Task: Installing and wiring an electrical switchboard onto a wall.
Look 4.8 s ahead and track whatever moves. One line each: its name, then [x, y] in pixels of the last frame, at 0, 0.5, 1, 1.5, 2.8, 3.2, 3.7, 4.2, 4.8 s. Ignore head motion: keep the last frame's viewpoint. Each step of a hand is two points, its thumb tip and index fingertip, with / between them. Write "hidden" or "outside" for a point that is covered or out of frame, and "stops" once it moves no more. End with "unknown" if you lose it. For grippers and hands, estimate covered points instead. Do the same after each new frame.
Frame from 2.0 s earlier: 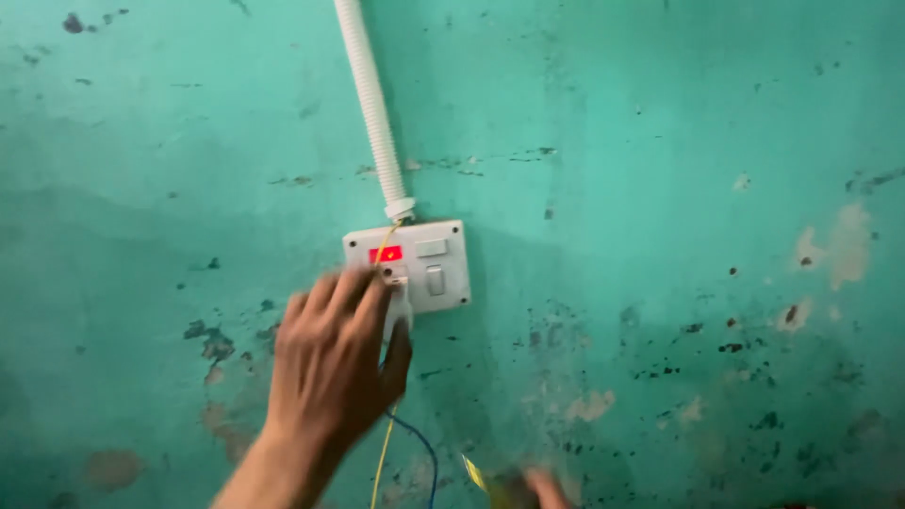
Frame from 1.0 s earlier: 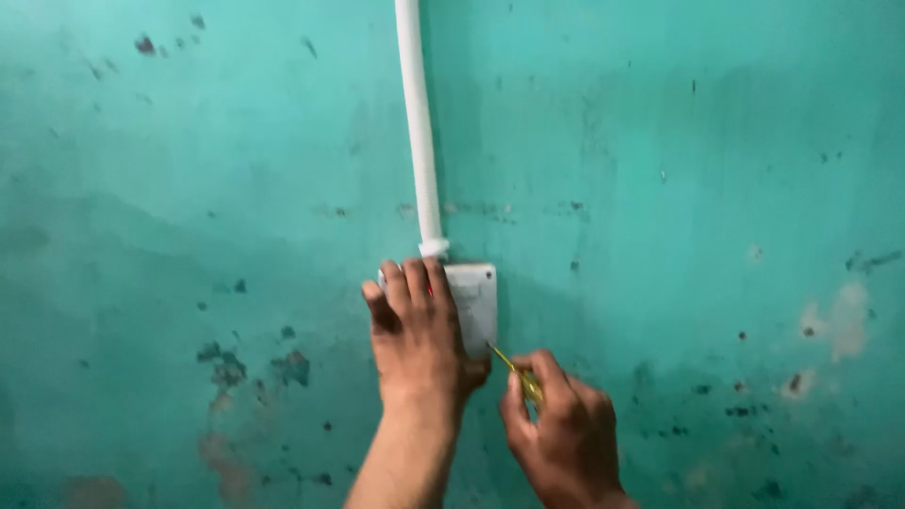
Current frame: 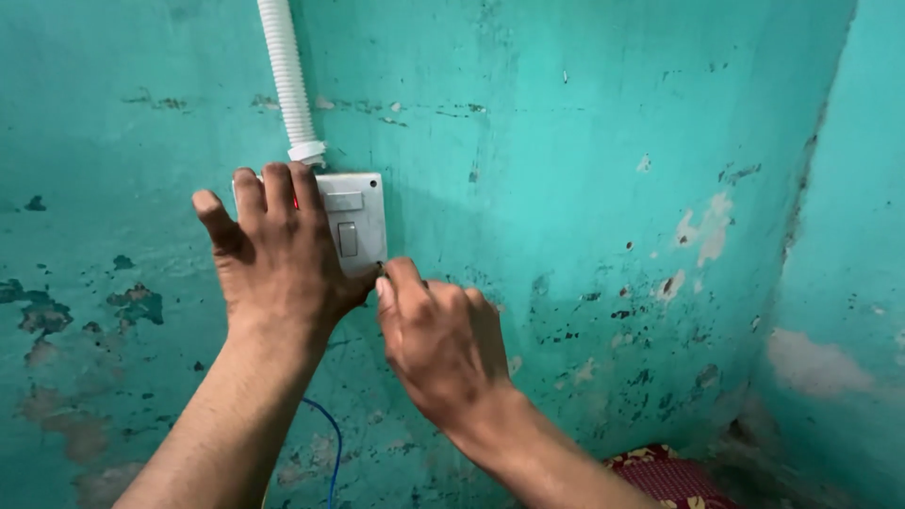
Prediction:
left hand: [367, 260]/[283, 175] [372, 264]/[285, 170] [375, 263]/[288, 170] [366, 272]/[288, 171] [352, 256]/[303, 186] [348, 256]/[310, 183] stops
right hand: [385, 291]/[389, 280] [385, 286]/[401, 292] [376, 289]/[383, 285] [390, 278]/[402, 291] [402, 282]/[403, 303] [409, 283]/[417, 302] [405, 286]/[416, 311] [413, 280]/[413, 304] [422, 288]/[399, 301]

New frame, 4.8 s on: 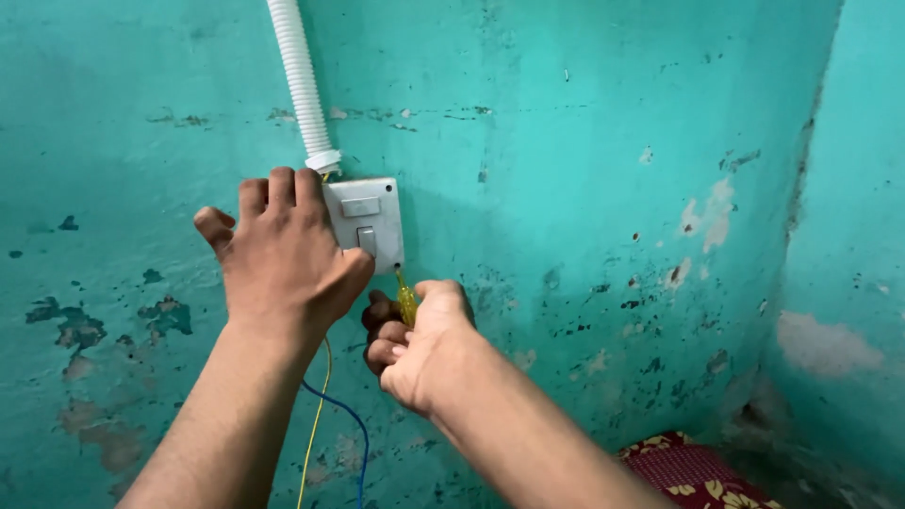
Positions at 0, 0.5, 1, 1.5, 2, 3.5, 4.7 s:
left hand: [335, 255]/[303, 191] [333, 256]/[300, 193] [339, 255]/[301, 182] [338, 258]/[300, 182] [338, 256]/[301, 183] [363, 271]/[299, 180] [347, 272]/[304, 184]

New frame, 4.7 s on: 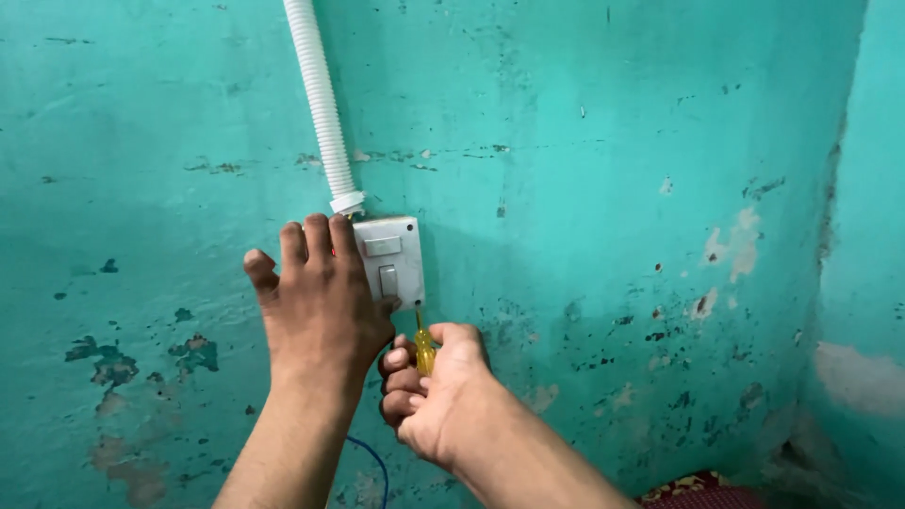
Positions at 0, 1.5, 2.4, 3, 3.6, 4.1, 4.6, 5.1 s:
left hand: [369, 309]/[329, 226] [392, 301]/[327, 218] stops

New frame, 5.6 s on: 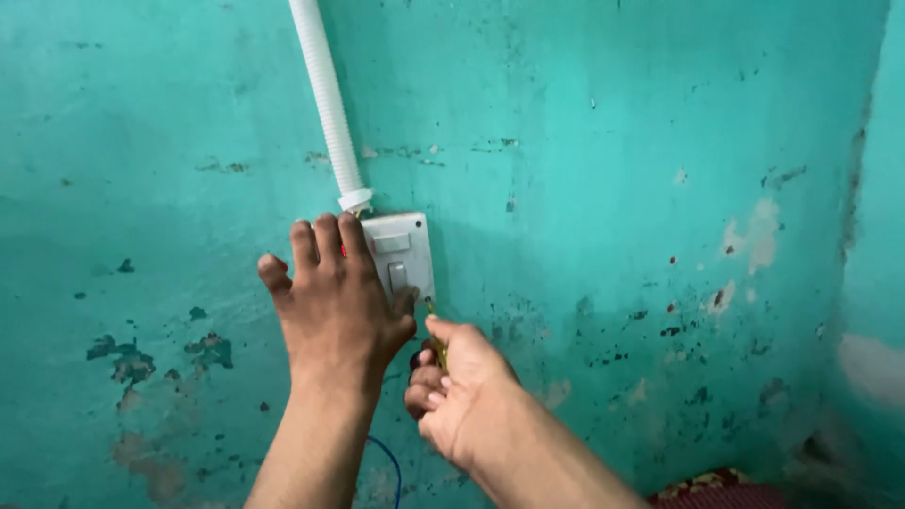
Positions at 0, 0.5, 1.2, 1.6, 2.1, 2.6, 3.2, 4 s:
yellow tester screwdriver: [438, 346] [436, 342] [442, 347] [440, 350] [436, 349] [446, 352] [457, 333] [431, 347]
right hand: [435, 319]/[433, 349] [440, 324]/[430, 357] [440, 324]/[433, 350] [439, 326]/[433, 353] [443, 335]/[429, 360] [448, 337]/[437, 364] [453, 351]/[453, 344] [430, 309]/[425, 292]

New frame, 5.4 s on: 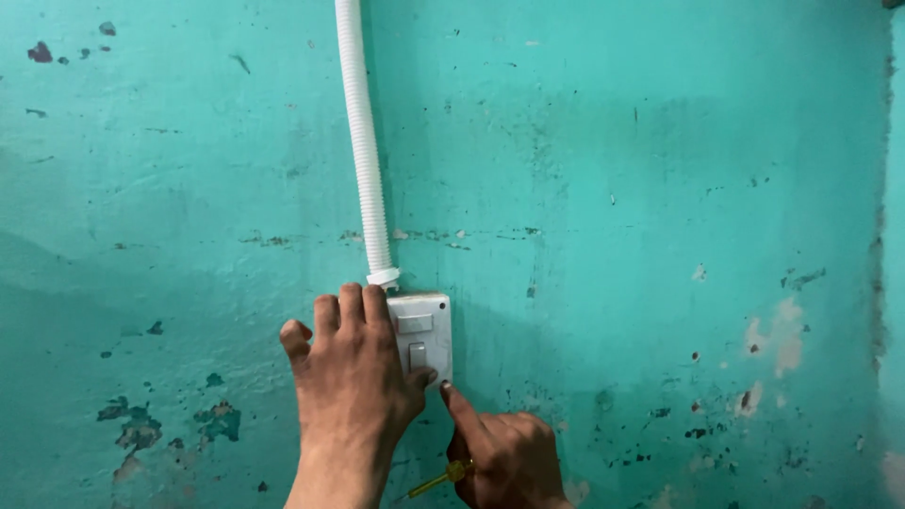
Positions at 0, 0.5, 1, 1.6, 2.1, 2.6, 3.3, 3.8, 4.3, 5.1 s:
yellow tester screwdriver: [447, 475] [463, 451] [471, 460] [473, 427] [475, 423] [470, 422] [468, 432] [464, 431] [466, 446] [462, 437]
left hand: [415, 385]/[368, 295] [429, 386]/[368, 291] [431, 392]/[371, 293] [434, 386]/[382, 293] [436, 385]/[383, 293] [438, 388]/[388, 298] [442, 384]/[388, 299] [443, 385]/[389, 303] [432, 395]/[381, 311] [433, 383]/[381, 308]
right hand: [467, 430]/[452, 387] [449, 459]/[479, 443] [483, 475]/[478, 458] [476, 433]/[477, 451] [479, 428]/[484, 444] [465, 431]/[462, 456] [465, 416]/[452, 442] [467, 412]/[454, 442] [469, 424]/[457, 456] [466, 417]/[458, 451]

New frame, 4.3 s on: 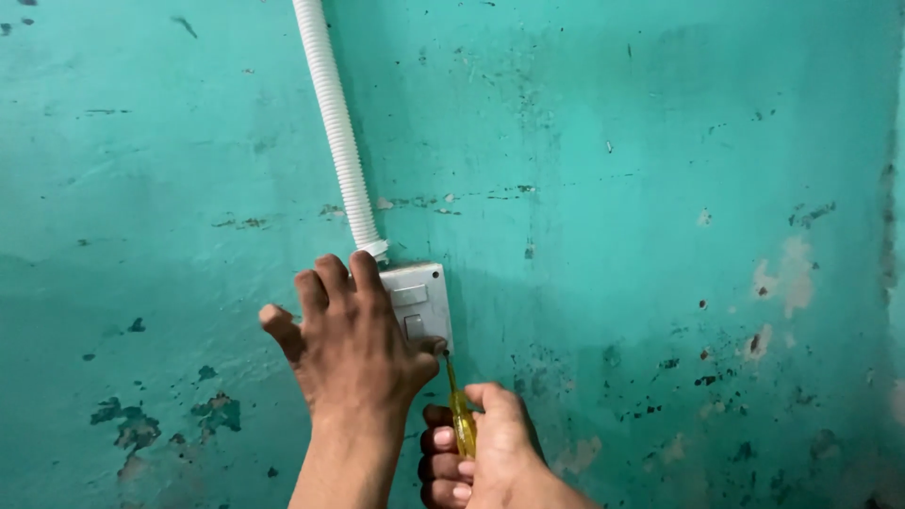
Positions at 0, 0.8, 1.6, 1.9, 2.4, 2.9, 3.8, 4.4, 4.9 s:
yellow tester screwdriver: [458, 404] [454, 396] [490, 380] [482, 359] [467, 361] [459, 373] [443, 374] [442, 396] [438, 388]
left hand: [419, 357]/[358, 273] [420, 344]/[358, 270] [427, 347]/[357, 269] [426, 344]/[356, 261] [414, 337]/[357, 260] [419, 345]/[356, 263] [414, 331]/[354, 273] [391, 297]/[354, 276] [387, 299]/[353, 274]
right hand: [460, 382]/[450, 414] [457, 376]/[450, 409] [458, 384]/[459, 394] [461, 354]/[469, 363] [461, 358]/[451, 339] [459, 362]/[449, 338] [465, 360]/[443, 345] [474, 360]/[450, 351] [460, 347]/[452, 342]

